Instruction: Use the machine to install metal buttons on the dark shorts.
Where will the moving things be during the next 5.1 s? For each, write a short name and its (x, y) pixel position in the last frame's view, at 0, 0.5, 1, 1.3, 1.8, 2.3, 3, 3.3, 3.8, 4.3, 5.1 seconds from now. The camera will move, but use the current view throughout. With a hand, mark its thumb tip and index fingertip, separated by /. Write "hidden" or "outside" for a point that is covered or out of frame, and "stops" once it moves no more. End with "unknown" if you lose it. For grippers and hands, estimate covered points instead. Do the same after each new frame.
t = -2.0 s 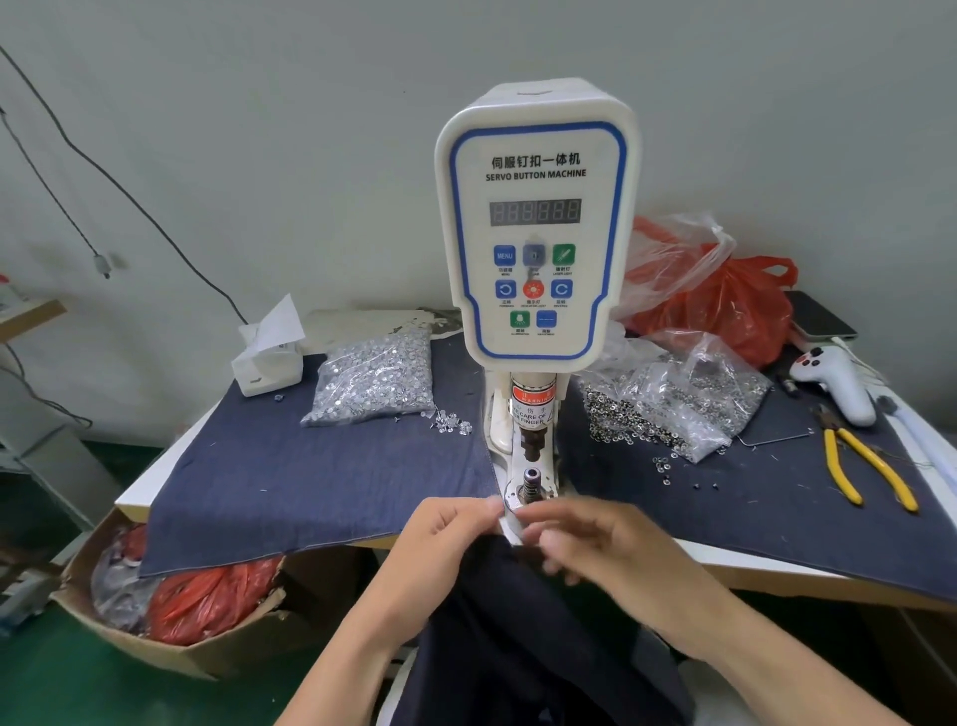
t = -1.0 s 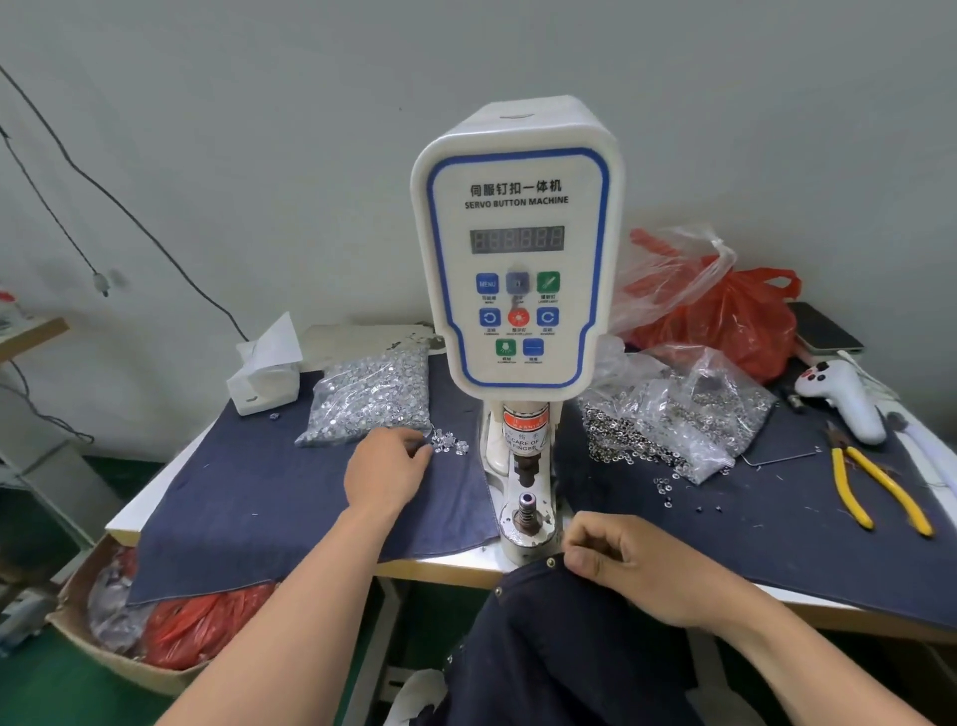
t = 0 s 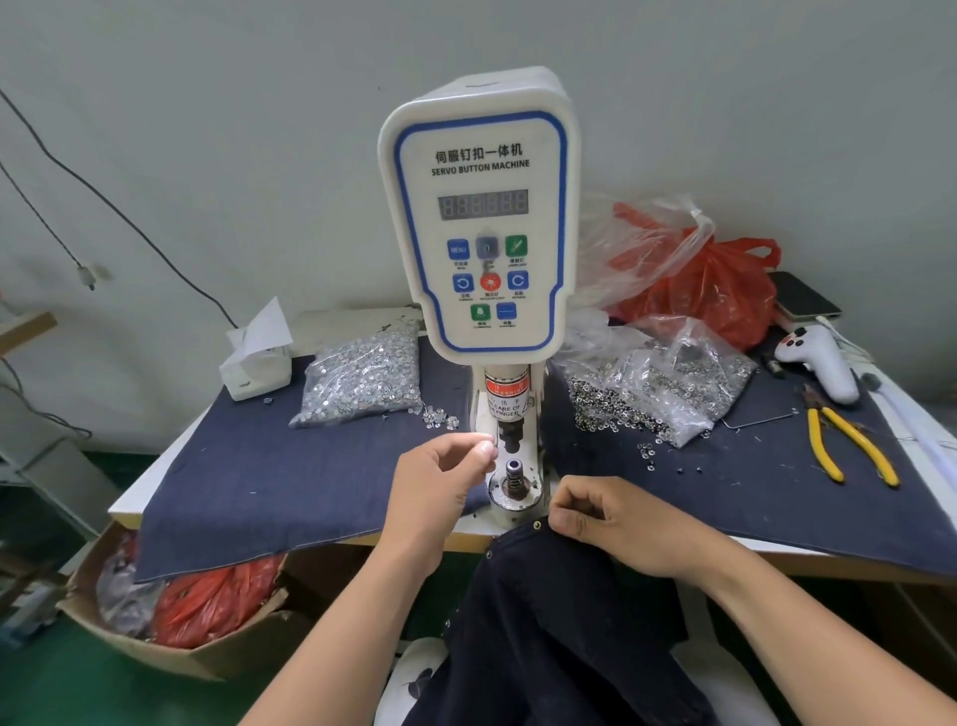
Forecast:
dark shorts: (556, 632) (556, 636) (560, 639) (563, 642) (559, 662) (534, 642) (526, 583) stops
silver button stud: (492, 443) (512, 458) (516, 460) (513, 467) (513, 467) (513, 467) hidden hidden hidden hidden (509, 464)
left hand: (488, 447)/(491, 440) (513, 458)/(513, 450) (511, 458)/(515, 455) (498, 500)/(504, 503) (536, 565)/(507, 561) (487, 522)/(478, 550) (476, 451)/(474, 479) (468, 450)/(475, 456) (469, 451)/(473, 453) (468, 453)/(472, 457) (469, 456)/(476, 463)
right hand: (543, 514)/(559, 528) (541, 512)/(553, 525) (544, 513)/(559, 527) (548, 517)/(562, 532) (551, 558)/(583, 567) (557, 536)/(573, 545) (556, 458)/(576, 481) (559, 462)/(577, 479) (566, 467)/(581, 482) (565, 471)/(579, 485) (554, 472)/(568, 487)

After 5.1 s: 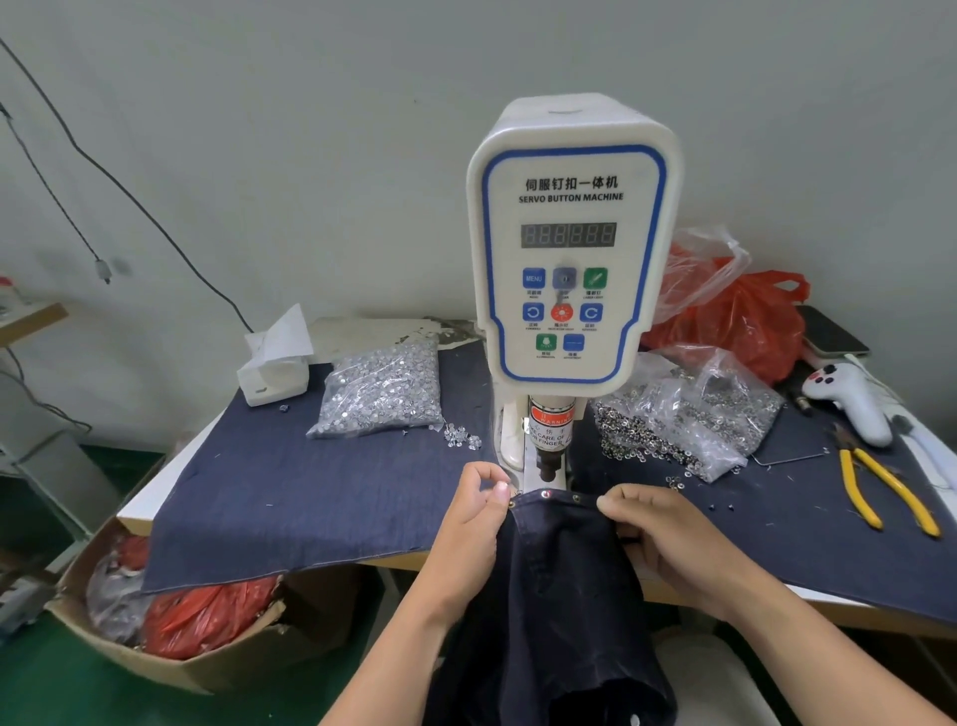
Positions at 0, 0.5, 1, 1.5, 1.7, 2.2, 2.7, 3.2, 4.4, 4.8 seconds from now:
dark shorts: (561, 614) (556, 663) (535, 643) (526, 638) (526, 640) (528, 644) (523, 646) (525, 646) (519, 653) (520, 657)
left hand: (501, 482)/(508, 490) (538, 550)/(535, 570) (525, 532)/(518, 555) (512, 529)/(503, 551) (510, 531)/(500, 551) (509, 533)/(497, 552) (509, 533)/(500, 551) (510, 536)/(501, 554) (511, 538)/(500, 556) (510, 537)/(494, 558)
right hand: (591, 505)/(603, 521) (573, 584)/(566, 562) (667, 449)/(654, 446) (669, 454)/(667, 458) (685, 460)/(669, 454) (669, 466)/(652, 458) (694, 474)/(684, 480) (691, 470)/(679, 472) (555, 476)/(552, 493) (547, 481)/(540, 498)

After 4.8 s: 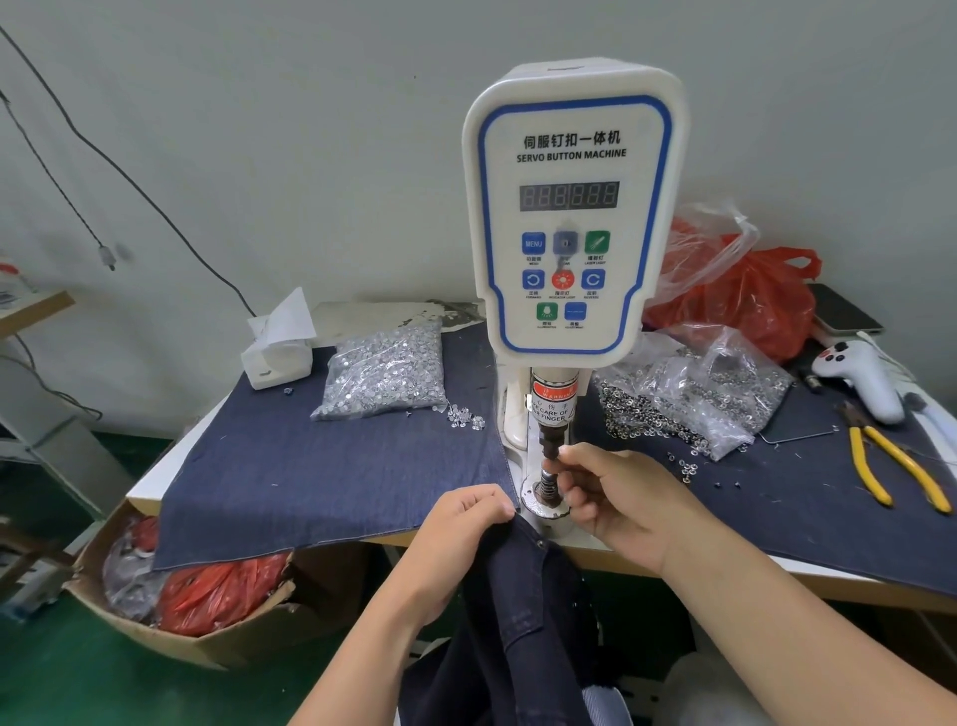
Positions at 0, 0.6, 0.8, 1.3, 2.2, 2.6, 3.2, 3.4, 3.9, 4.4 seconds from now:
dark shorts: (523, 629) (523, 632) (525, 631) (548, 623) (576, 610) (581, 622) (581, 641) (583, 642) (582, 643) (589, 660)
silver button stud: hidden hidden hidden hidden hidden (474, 416) (550, 461) (552, 462) (553, 464) (553, 472)
left hand: (513, 513)/(497, 534) (515, 511)/(497, 534) (519, 517)/(520, 538) (489, 527)/(531, 498) (455, 412)/(455, 414) (468, 420)/(478, 416) (546, 458)/(545, 457) (544, 459)/(548, 461) (544, 464)/(542, 456) (571, 560)/(567, 531)
right hand: (551, 458)/(543, 474) (557, 450)/(538, 468) (575, 460)/(553, 483) (587, 535)/(596, 543) (575, 506)/(583, 526) (574, 505)/(581, 526) (574, 506)/(581, 527) (574, 505)/(580, 524) (573, 505)/(579, 526) (579, 525)/(577, 530)

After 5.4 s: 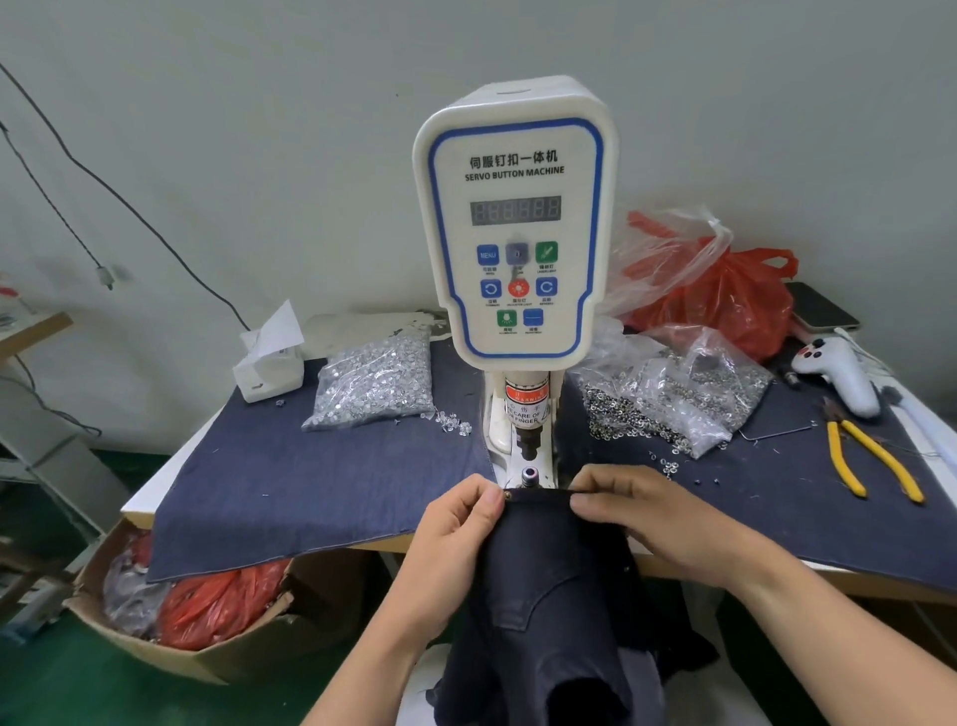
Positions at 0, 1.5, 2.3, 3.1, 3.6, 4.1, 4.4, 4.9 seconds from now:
dark shorts: (550, 614) (552, 595) (556, 595) (539, 630) (445, 621) (497, 620) (599, 648) (546, 620)
left hand: (505, 481)/(496, 522) (483, 461)/(502, 495) (484, 463)/(499, 500) (515, 520)/(526, 535) unknown
right hand: (569, 503)/(575, 521) (563, 463)/(570, 499) (563, 466)/(561, 496) (574, 501)/(554, 484) (549, 579)/(547, 555) (605, 522)/(570, 517) (593, 536)/(568, 510) (605, 538)/(582, 529)

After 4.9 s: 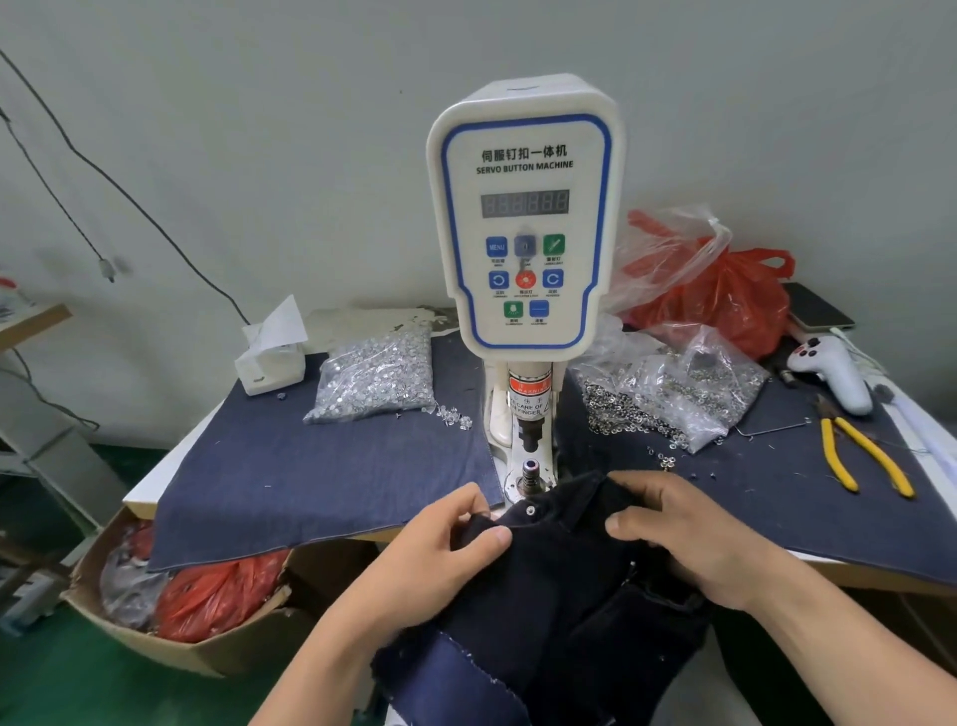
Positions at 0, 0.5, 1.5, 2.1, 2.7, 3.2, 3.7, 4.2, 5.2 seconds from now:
dark shorts: (546, 606) (490, 578) (487, 590) (492, 590) (492, 592) (490, 594) (492, 597) (494, 601) (559, 610)
metal button cap: hidden hidden hidden (608, 418) (571, 448) (578, 448) (547, 447) (534, 450) hidden
left hand: (515, 532)/(488, 539) (479, 485)/(476, 493) (487, 472)/(470, 497) (488, 473)/(478, 499) (487, 473)/(480, 500) (488, 473)/(480, 500) (488, 472)/(485, 500) (488, 473)/(481, 502) (421, 460)/(428, 471)
right hand: (604, 527)/(581, 519) (612, 419)/(619, 415) (643, 421)/(630, 425) (614, 417)/(615, 420) (576, 455)/(573, 448) (578, 442)/(580, 450) (547, 446)/(544, 466) (539, 438)/(525, 460) (585, 498)/(566, 480)

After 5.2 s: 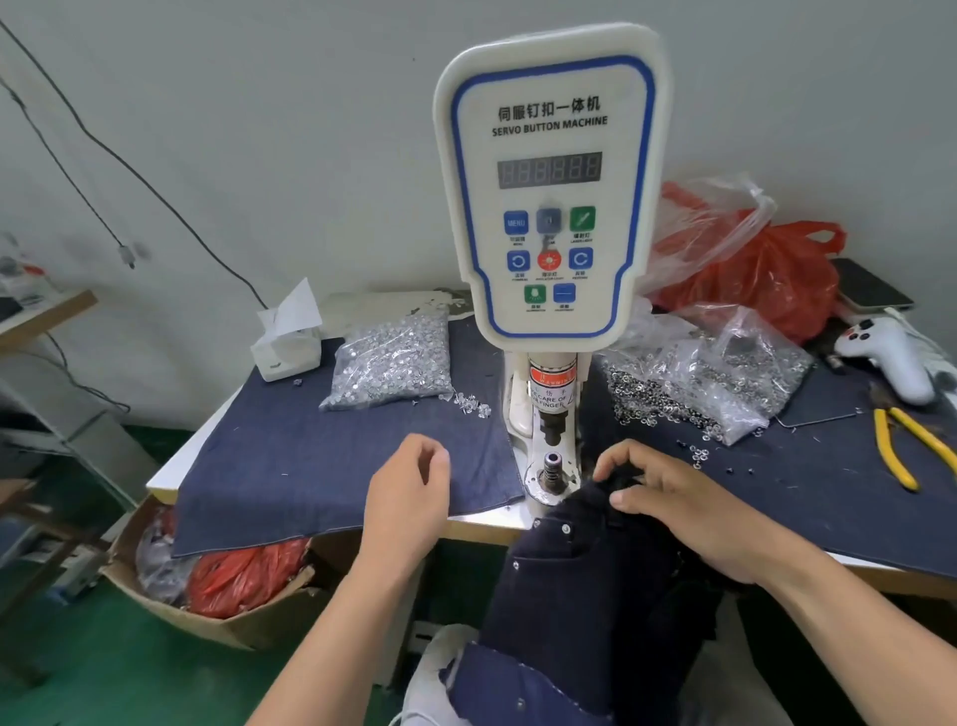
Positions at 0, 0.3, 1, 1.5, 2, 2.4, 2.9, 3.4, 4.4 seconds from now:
dark shorts: (583, 614) (590, 589) (591, 596) (588, 604) (591, 601) (595, 602) (594, 604) (606, 638) (574, 588)
silver button stud: hidden hidden (458, 405) (530, 431) (549, 446) (554, 449) (554, 458) (554, 458) hidden
left hand: (438, 450)/(446, 462) (466, 406)/(462, 406) (456, 405)/(452, 400) (524, 441)/(530, 426) (545, 447)/(549, 442) (550, 453)/(548, 445) (506, 460)/(523, 466) (563, 548)/(556, 516) (520, 467)/(516, 472)
right hand: (613, 496)/(592, 476) (616, 497)/(598, 475) (613, 493)/(596, 475) (613, 494)/(597, 475) (613, 495)/(598, 477) (611, 493)/(596, 476) (615, 494)/(597, 477) (614, 516)/(593, 489) (578, 461)/(575, 490)

